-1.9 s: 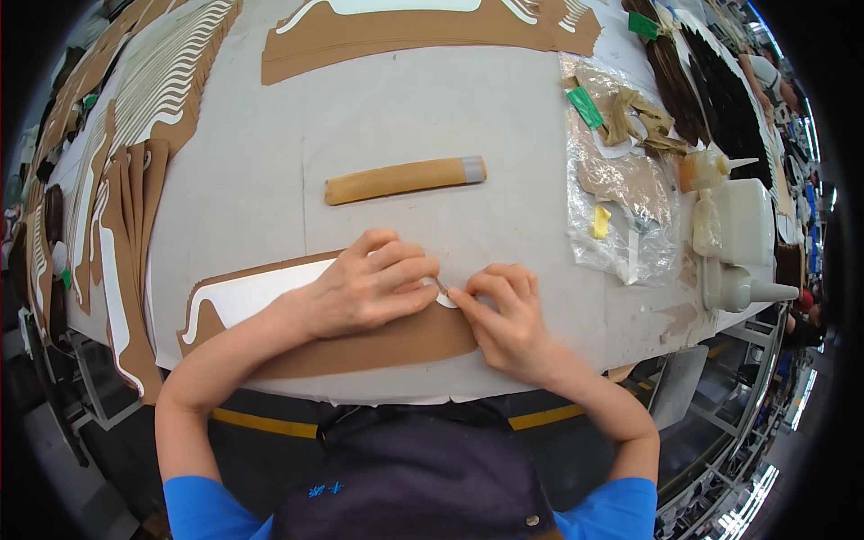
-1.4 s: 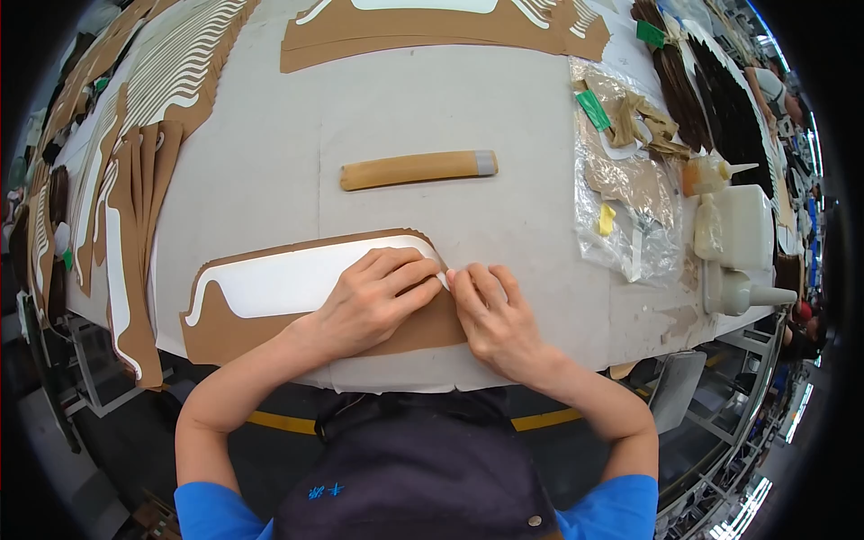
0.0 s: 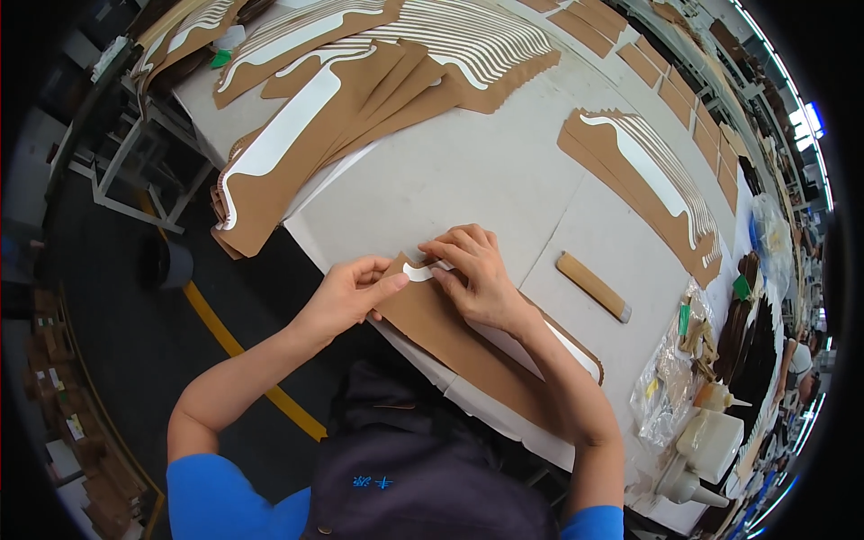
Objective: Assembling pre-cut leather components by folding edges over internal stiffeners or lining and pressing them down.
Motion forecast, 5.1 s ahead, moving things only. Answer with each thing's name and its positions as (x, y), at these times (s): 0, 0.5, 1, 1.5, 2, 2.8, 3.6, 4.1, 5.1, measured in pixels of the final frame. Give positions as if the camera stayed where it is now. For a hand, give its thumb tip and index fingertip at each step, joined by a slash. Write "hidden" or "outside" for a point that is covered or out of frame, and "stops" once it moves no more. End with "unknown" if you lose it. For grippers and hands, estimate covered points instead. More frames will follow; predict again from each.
brown leather panel with white stiffener: (486, 340) (471, 339) (473, 340) (471, 340) (476, 344) (476, 340) (452, 304) (475, 317) (464, 320)
flat wooden folding tool with grey tape: (594, 286) (594, 286) (594, 286) (594, 286) (594, 286) (594, 286) (599, 306) (588, 410) (584, 414)
left hand: (401, 278)/(401, 276) (401, 277)/(400, 269) (398, 280)/(400, 277) (383, 279)/(399, 276) (376, 280)/(390, 272) (391, 307)/(398, 291) (354, 198)/(364, 187) (522, 378)/(537, 368) (503, 402)/(529, 382)
right hand: (441, 274)/(426, 254) (427, 279)/(422, 276) (434, 282)/(419, 279) (441, 301)/(418, 283) (430, 305)/(413, 287) (451, 290)/(425, 280) (585, 319)/(595, 294) (567, 413)/(572, 392) (553, 423)/(564, 394)

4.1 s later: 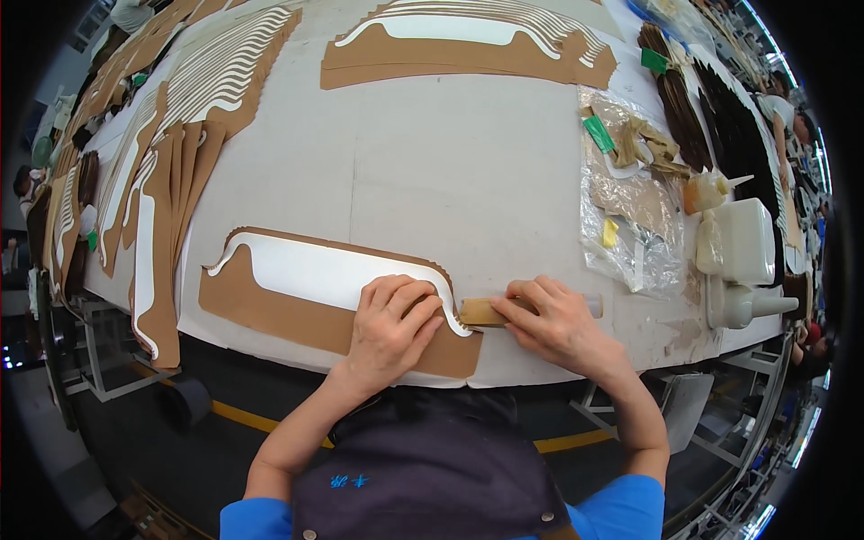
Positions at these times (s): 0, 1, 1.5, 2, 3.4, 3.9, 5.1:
brown leather panel with white stiffener: (337, 297) (336, 305) (334, 308) (335, 305) (324, 304) (316, 304) (317, 322)
flat wooden folding tool with grey tape: (532, 310) (522, 318) (517, 290) (510, 265) (434, 213) (383, 200) (275, 194)
left hand: (435, 319)/(437, 302) (435, 352)/(441, 320) (436, 352)/(438, 313) (436, 352)/(437, 315) (404, 333)/(390, 300) (355, 306)/(347, 280) (329, 300)/(288, 272)
right hand: (516, 324)/(500, 301) (501, 346)/(486, 311) (500, 325)/(483, 295) (494, 306)/(479, 288) (446, 262)/(423, 260) (403, 244)/(379, 246) (311, 224)/(288, 224)

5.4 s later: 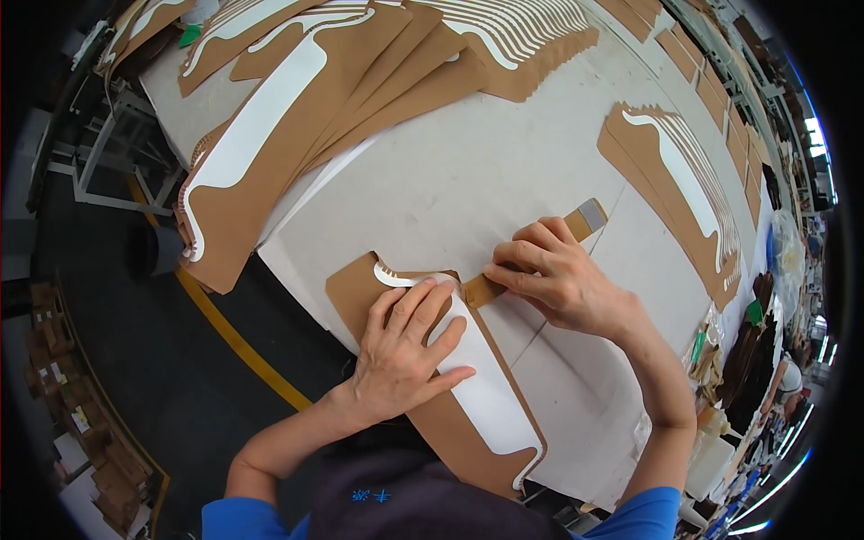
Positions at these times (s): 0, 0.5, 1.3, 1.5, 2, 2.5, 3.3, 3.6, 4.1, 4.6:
brown leather panel with white stiffener: (448, 378) (443, 367) (446, 368) (447, 375) (457, 397) (480, 479) (487, 486) (497, 495) (534, 413) (273, 99)
flat wooden folding tool with grey tape: (536, 254) (518, 230) (459, 202) (434, 199) (616, 287) (610, 293) stops
left hand: (467, 368)/(453, 323) (462, 361)/(448, 306) (446, 353)/(435, 308) (439, 349)/(432, 310) (417, 321)/(415, 295) (414, 318)/(418, 306) (394, 299)/(399, 272) (426, 310)/(439, 265) (297, 181)/(302, 176) (202, 130)/(191, 123)
right hand: (514, 291)/(496, 277) (507, 271)/(480, 258) (456, 257)/(449, 258) (436, 258)/(421, 256) (594, 296)/(595, 272) (596, 299)/(601, 276) (478, 388)/(467, 359) (472, 388)/(457, 355) (588, 364)/(602, 339) (638, 194)/(639, 188)

